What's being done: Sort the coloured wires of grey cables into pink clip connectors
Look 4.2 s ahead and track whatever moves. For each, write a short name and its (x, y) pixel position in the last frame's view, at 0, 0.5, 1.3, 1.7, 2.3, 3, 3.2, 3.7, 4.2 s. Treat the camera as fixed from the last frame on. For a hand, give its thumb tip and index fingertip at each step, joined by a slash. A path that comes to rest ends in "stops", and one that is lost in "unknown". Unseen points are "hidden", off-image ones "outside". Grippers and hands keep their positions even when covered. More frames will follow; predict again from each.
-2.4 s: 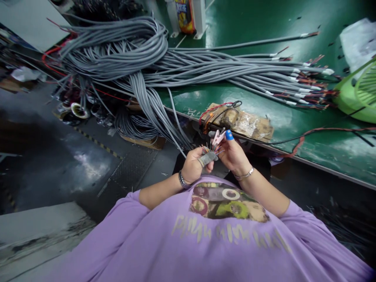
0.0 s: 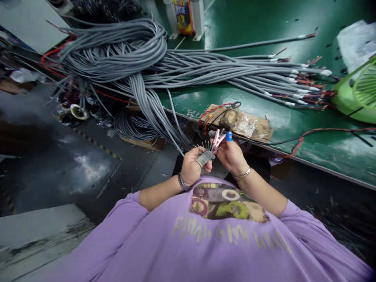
right hand: (227, 129)/(215, 138) (226, 126)/(216, 136) (227, 129)/(215, 137) (224, 126)/(215, 136) (226, 125)/(217, 136) (226, 126)/(216, 135) (224, 126)/(217, 135) (221, 148)/(210, 149) (209, 153)/(210, 152)

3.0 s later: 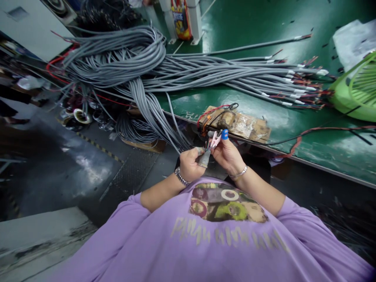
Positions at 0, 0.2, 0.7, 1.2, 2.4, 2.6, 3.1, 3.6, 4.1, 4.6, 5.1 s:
grey cable with coloured wires: (204, 156) (206, 156) (201, 159) (201, 159) (199, 158) (205, 156) (206, 156) (199, 155) (190, 148) hidden hidden
left hand: (210, 156)/(206, 156) (211, 157)/(208, 157) (206, 159)/(203, 164) (205, 157)/(203, 162) (204, 156)/(202, 162) (210, 154)/(207, 158) (212, 155)/(208, 159) (203, 153)/(202, 158) (199, 150)/(195, 144) unknown
right hand: (223, 128)/(215, 136) (222, 128)/(216, 136) (219, 149)/(209, 150) (208, 154)/(209, 154) (222, 147)/(217, 152) (226, 132)/(215, 143) (226, 129)/(214, 138) (235, 139)/(229, 148) (246, 152)/(244, 155) (261, 151)/(257, 146) (269, 124)/(267, 130)

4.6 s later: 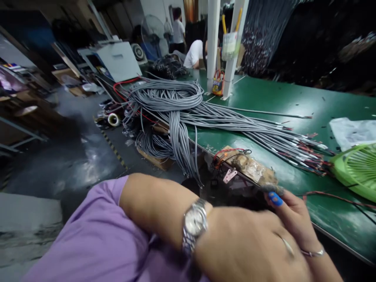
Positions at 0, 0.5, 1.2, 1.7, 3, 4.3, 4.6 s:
pair of grey cable ends with white bands: hidden hidden (219, 121) (219, 119) (203, 176) (214, 194) (178, 184)
right hand: (268, 197)/(265, 192) (277, 175)/(274, 179) (269, 176)/(262, 173) (268, 175)/(262, 175) (269, 192)/(264, 186) unknown

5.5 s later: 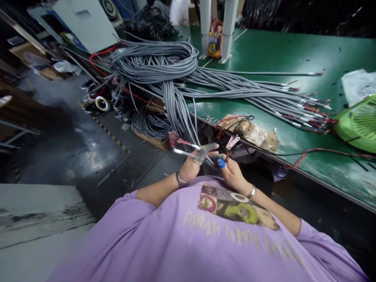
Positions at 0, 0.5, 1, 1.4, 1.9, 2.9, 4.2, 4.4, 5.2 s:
pair of grey cable ends with white bands: (197, 154) (183, 153) (212, 161) (194, 152) (213, 159) (213, 158) (209, 157) (212, 159) (207, 156)
left hand: (204, 150)/(216, 149) (183, 160)/(176, 165) (221, 171)/(208, 177) (197, 159)/(200, 156) (210, 176)/(213, 159) (221, 160)/(214, 170) (221, 161)/(213, 163) (222, 164)/(215, 165) (219, 156)/(212, 161)
right hand: (219, 160)/(216, 166) (234, 162)/(232, 165) (215, 164)/(211, 163) (224, 157)/(216, 157) (221, 154)/(214, 162) (219, 157)/(220, 156) stops

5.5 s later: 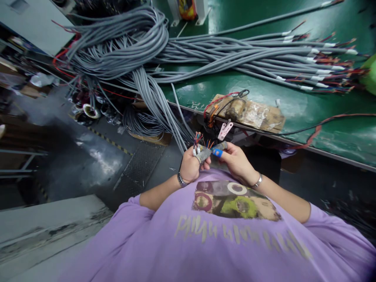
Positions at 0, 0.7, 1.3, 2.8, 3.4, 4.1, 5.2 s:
pair of grey cable ends with white bands: (199, 152) (198, 151) (206, 146) stops
left hand: (211, 150)/(206, 155) (210, 150)/(206, 156) (217, 148)/(213, 153) (219, 145)/(213, 150) (218, 149)/(212, 154) (219, 146)/(214, 150) (218, 145)/(214, 150)
right hand: (213, 152)/(217, 152) (213, 152)/(217, 151) (235, 121)/(222, 133) (235, 118)/(218, 130) (240, 116)/(219, 128) (232, 116)/(221, 129) (234, 123)/(221, 132)

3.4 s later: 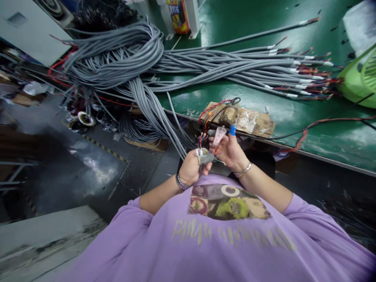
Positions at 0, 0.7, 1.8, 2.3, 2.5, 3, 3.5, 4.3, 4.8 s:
right hand: (233, 123)/(214, 135) (225, 123)/(216, 135) (228, 129)/(216, 138) (228, 125)/(216, 134) (234, 125)/(217, 136) (229, 126)/(215, 137) (228, 123)/(211, 134) (232, 124)/(216, 134) unknown

